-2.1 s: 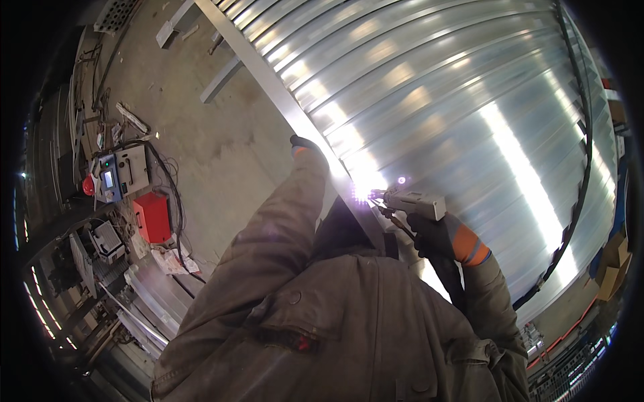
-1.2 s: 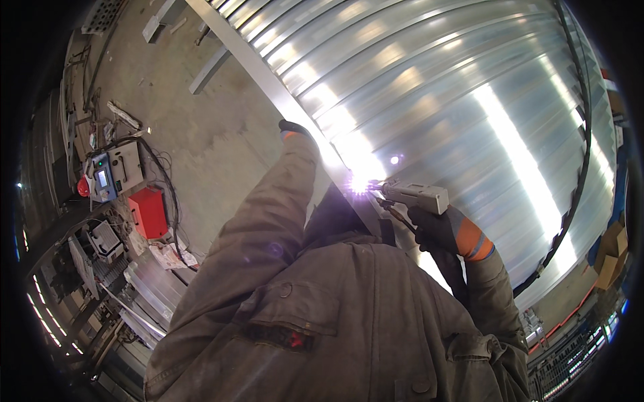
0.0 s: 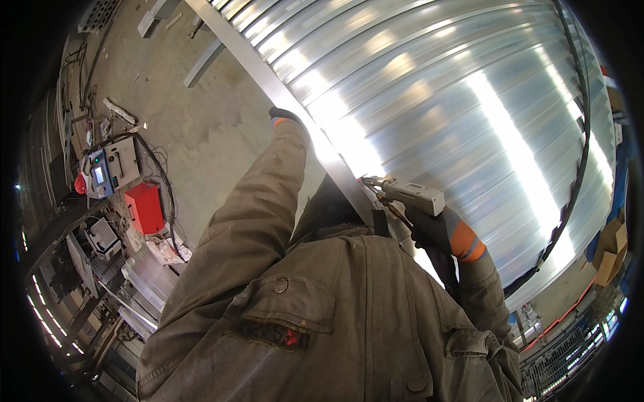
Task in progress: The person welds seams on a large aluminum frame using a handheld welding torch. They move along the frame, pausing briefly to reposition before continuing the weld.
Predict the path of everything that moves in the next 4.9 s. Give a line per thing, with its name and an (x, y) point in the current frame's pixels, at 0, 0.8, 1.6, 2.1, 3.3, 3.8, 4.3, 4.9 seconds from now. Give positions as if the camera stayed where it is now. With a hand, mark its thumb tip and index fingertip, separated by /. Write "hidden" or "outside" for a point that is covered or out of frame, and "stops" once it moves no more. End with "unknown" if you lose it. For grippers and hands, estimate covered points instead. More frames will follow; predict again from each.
gray handheld welding torch: (412, 197) (411, 196) (416, 202) (419, 206) (431, 221) (424, 221) (422, 219) (423, 214)
left hand: (290, 121)/(286, 119) (290, 115)/(285, 114) (294, 120)/(289, 116) (297, 121)/(293, 114) (324, 171)/(305, 155) (328, 196)/(328, 165) (350, 202)/(327, 166) (339, 198)/(328, 167)
right hand: (411, 213)/(405, 208) (406, 210)/(402, 205) (412, 216)/(408, 211) (415, 222)/(412, 217) (430, 236)/(425, 237) (422, 238)/(420, 235) (416, 236)/(414, 233) (418, 229)/(413, 224)

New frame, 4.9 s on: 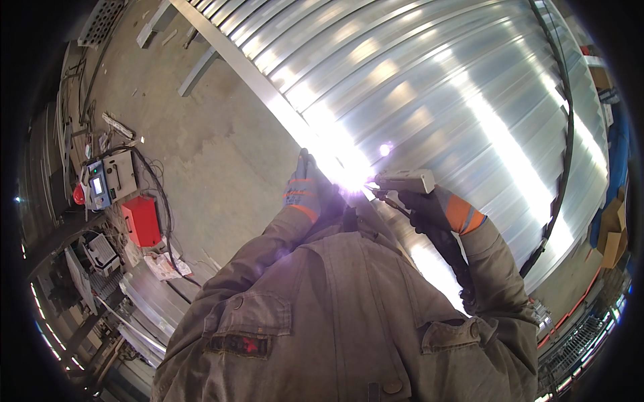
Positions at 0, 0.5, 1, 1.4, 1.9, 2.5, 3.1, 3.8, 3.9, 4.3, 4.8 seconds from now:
gray handheld welding torch: (402, 183) (405, 184) (408, 189) (411, 192) (413, 196) (416, 201) (428, 215) (418, 213) (418, 213) (420, 212) (423, 215)
right hand: (399, 196)/(395, 196) (403, 196)/(400, 199) (407, 200)/(402, 202) (408, 205)/(406, 205) (411, 210)/(408, 208) (414, 213)/(408, 211) (429, 231)/(424, 229) (416, 226)/(408, 224) (414, 226)/(404, 217) (415, 227)/(399, 212) (415, 228)/(400, 214)

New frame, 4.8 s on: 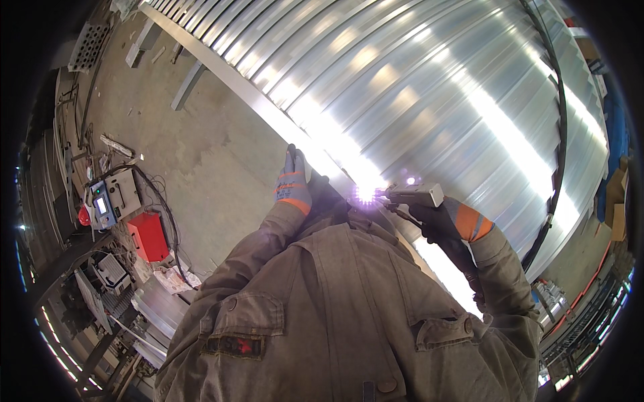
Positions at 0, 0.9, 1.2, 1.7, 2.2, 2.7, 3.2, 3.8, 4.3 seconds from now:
gray handheld welding torch: (414, 196) (419, 204) (420, 206) (424, 211) (438, 231) (432, 221) (428, 216) stops
left hand: (323, 180)/(295, 151) (323, 179)/(296, 150) (323, 179)/(296, 150) (323, 175)/(297, 148) (323, 175)/(297, 147) (315, 141)/(296, 150) (320, 152)/(298, 148) (316, 155)/(298, 148) (314, 156)/(298, 149)
right hand: (406, 209)/(390, 197) (416, 216)/(406, 211) (420, 221)/(414, 217) (424, 223)/(414, 216) (435, 246)/(431, 238) (431, 235)/(429, 233) (427, 230)/(424, 230) stops

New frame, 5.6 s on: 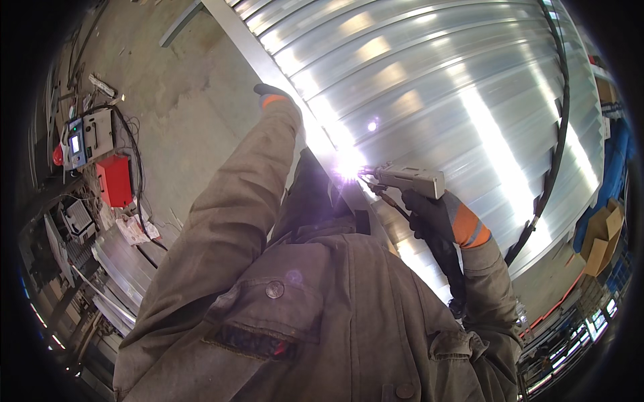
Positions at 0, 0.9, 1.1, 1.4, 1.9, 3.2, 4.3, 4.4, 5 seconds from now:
gray handheld welding torch: (409, 181) (419, 202) (414, 201) (410, 199) (408, 196) (413, 201) (415, 211) (415, 211) (419, 219)
left hand: (283, 102)/(274, 94) (275, 99)/(271, 92) (268, 101)/(264, 97) (272, 99)/(268, 91) (275, 105)/(272, 96) (275, 107)/(272, 96) (272, 101)/(269, 92) stops
right hand: (404, 196)/(401, 189) (417, 218)/(413, 214) (411, 216)/(408, 212) (406, 216)/(403, 213) (403, 213)/(399, 206) (408, 215)/(397, 200) (410, 224)/(403, 217) (409, 225)/(401, 215) (411, 233)/(401, 216)

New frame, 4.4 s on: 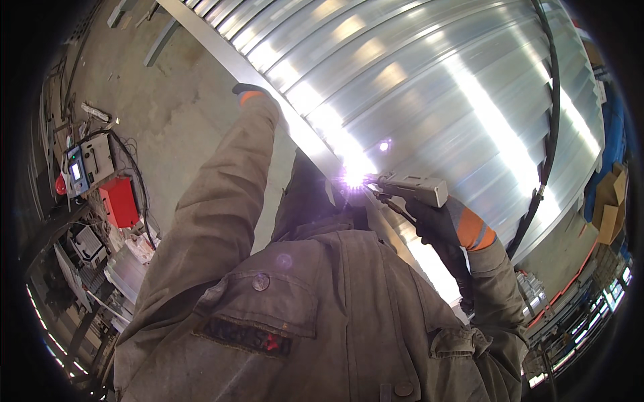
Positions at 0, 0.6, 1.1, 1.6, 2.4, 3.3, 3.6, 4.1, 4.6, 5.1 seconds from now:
gray handheld welding torch: (412, 189) (417, 197) (424, 208) (416, 205) (416, 205) (420, 213) (422, 215) (423, 220) (430, 228) (425, 229)
left hand: (260, 103)/(257, 95) (261, 100)/(257, 94) (257, 100)/(254, 95) (254, 100)/(250, 95) (256, 99)/(251, 93) (252, 100)/(248, 92) (253, 99)/(249, 92) (252, 97)/(246, 90) (248, 93)/(242, 88) (247, 94)/(242, 89)
right hand: (407, 204)/(398, 195) (410, 212)/(399, 196) (420, 232)/(415, 214) (415, 222)/(408, 211) (409, 218)/(400, 200) (415, 232)/(400, 201) (417, 246)/(405, 213) (419, 236)/(413, 228) (428, 254)/(417, 236) (426, 249)/(415, 239)

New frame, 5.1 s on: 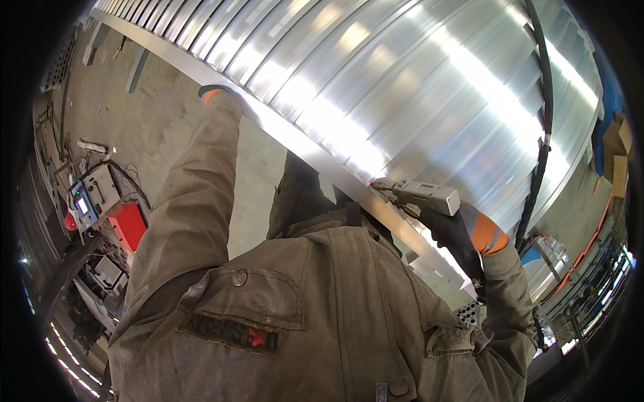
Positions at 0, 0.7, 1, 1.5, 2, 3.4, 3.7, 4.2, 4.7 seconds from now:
gray handheld welding torch: (426, 197) (422, 195) (422, 195) (425, 197) (427, 202) (435, 212) (435, 215) (441, 220) (437, 220)
right hand: (429, 218)/(417, 209) (426, 219)/(415, 209) (424, 226)/(413, 200) (421, 213)/(412, 203) (424, 223)/(424, 221) (430, 232)/(426, 222) (434, 232)/(428, 224) (442, 238)/(437, 236) (438, 236)/(432, 234)

